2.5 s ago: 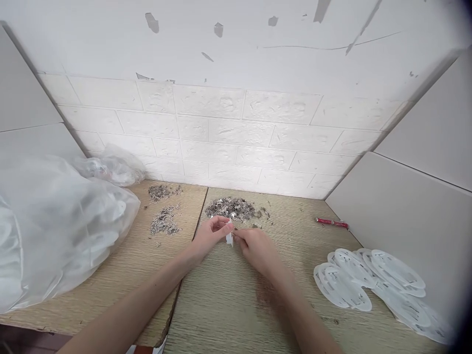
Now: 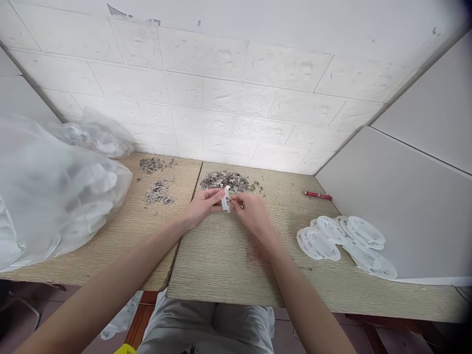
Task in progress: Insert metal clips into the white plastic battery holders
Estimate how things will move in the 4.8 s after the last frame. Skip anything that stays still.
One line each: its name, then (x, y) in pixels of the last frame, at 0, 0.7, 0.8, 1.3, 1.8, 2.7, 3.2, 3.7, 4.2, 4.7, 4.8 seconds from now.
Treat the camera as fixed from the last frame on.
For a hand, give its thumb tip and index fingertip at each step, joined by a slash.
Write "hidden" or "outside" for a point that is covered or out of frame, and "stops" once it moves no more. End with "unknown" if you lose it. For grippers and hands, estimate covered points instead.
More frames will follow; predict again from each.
round white plastic battery holder: (226, 201) (226, 201) (226, 202) (227, 197) (225, 201) (224, 228) (224, 229) (221, 232) (219, 205) stops
left hand: (226, 191)/(231, 194) (227, 192)/(231, 194) (227, 192)/(230, 195) (223, 188)/(227, 186) (223, 200)/(224, 200) (224, 221)/(228, 222) (227, 222)/(226, 223) (224, 223)/(221, 221) (228, 199)/(224, 206) (209, 185)/(207, 176) (188, 180)/(187, 170)
right hand: (234, 201)/(229, 202) (236, 202)/(230, 206) (236, 202)/(229, 205) (230, 194)/(228, 195) (230, 199)/(226, 201) (230, 222)/(232, 225) (231, 224)/(233, 224) (226, 225)/(230, 222) (226, 198)/(227, 200) stops

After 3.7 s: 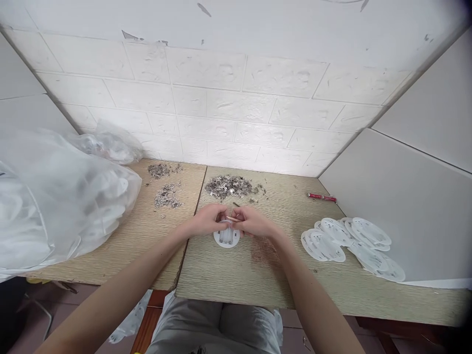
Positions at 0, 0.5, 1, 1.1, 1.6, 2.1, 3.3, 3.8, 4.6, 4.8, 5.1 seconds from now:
round white plastic battery holder: (226, 234) (224, 208) (223, 205) (222, 205) (223, 206) stops
left hand: (229, 225)/(226, 223) (232, 202)/(228, 209) (214, 189)/(212, 180) (193, 184)/(193, 175) (169, 191)/(175, 191) (170, 190)/(172, 191) (219, 193)/(218, 192) (223, 198)/(222, 199) stops
right hand: (230, 227)/(234, 224) (230, 201)/(231, 203) (229, 198)/(229, 200) (229, 198)/(229, 200) (230, 199)/(228, 199) (229, 199)/(227, 200) stops

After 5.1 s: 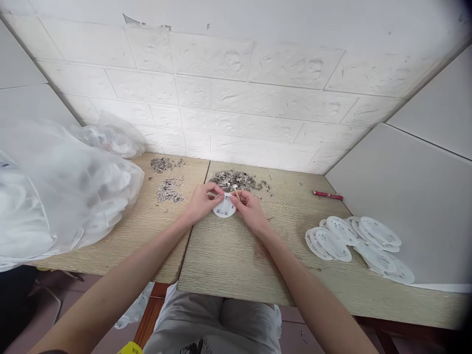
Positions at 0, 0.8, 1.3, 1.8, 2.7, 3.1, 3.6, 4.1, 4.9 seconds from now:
round white plastic battery holder: (225, 205) (227, 204) (226, 207) (227, 211) (236, 200) (236, 202) (235, 203) (233, 202) (226, 196)
left hand: (225, 196)/(223, 196) (224, 195)/(226, 198) (224, 198)/(226, 200) (230, 200)/(231, 202) (232, 196)/(236, 188) (233, 199)/(237, 190) (235, 200)/(239, 193) (232, 195)/(237, 189) (224, 184)/(231, 190)
right hand: (229, 195)/(228, 198) (231, 193)/(230, 198) (232, 198)/(236, 204) (230, 199)/(229, 200) (238, 191)/(239, 195) (239, 193)/(239, 197) (238, 194)/(241, 200) (239, 191)/(246, 204) (239, 202)/(240, 204)

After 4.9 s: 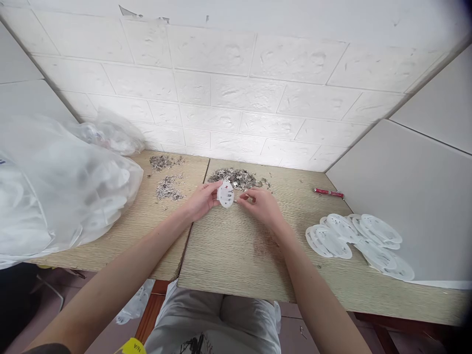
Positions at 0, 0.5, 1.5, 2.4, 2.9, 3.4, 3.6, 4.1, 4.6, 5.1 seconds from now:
small thin metal hand tool: (245, 199) (242, 200) (238, 199) (235, 203) (236, 200) (236, 202) (236, 201) (236, 202) (234, 203) (235, 200)
left hand: (223, 181)/(230, 187) (217, 177)/(225, 186) (221, 181)/(221, 190) (222, 184)/(218, 200) (220, 181)/(220, 195) (220, 182)/(220, 195) (220, 181)/(220, 195) (219, 182)/(220, 197) (221, 183)/(217, 199) (220, 181)/(219, 194)
right hand: (239, 199)/(240, 202) (241, 198)/(241, 203) (234, 199)/(230, 202) stops

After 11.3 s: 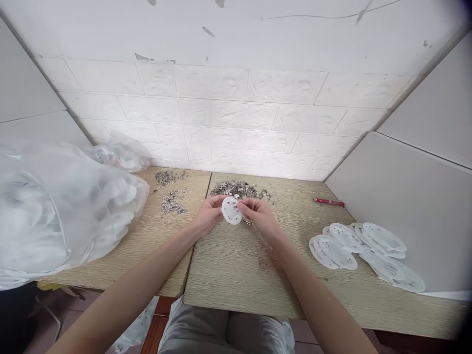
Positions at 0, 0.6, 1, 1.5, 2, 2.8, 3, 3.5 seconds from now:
round white plastic battery holder: (232, 210) (235, 212) (236, 220) (231, 226) (227, 231) (217, 259) (215, 259) (219, 259)
left hand: (234, 208)/(233, 199) (231, 201)/(236, 201) (237, 210)/(237, 209) (230, 216)/(230, 216) (224, 222)/(222, 223) (215, 249)/(217, 251) (212, 249)/(215, 251) (223, 248)/(225, 250)
right hand: (238, 203)/(236, 207) (238, 204)/(235, 209) (237, 208)/(236, 212) (231, 213)/(232, 218) (230, 213)/(229, 220) (241, 203)/(239, 207) stops

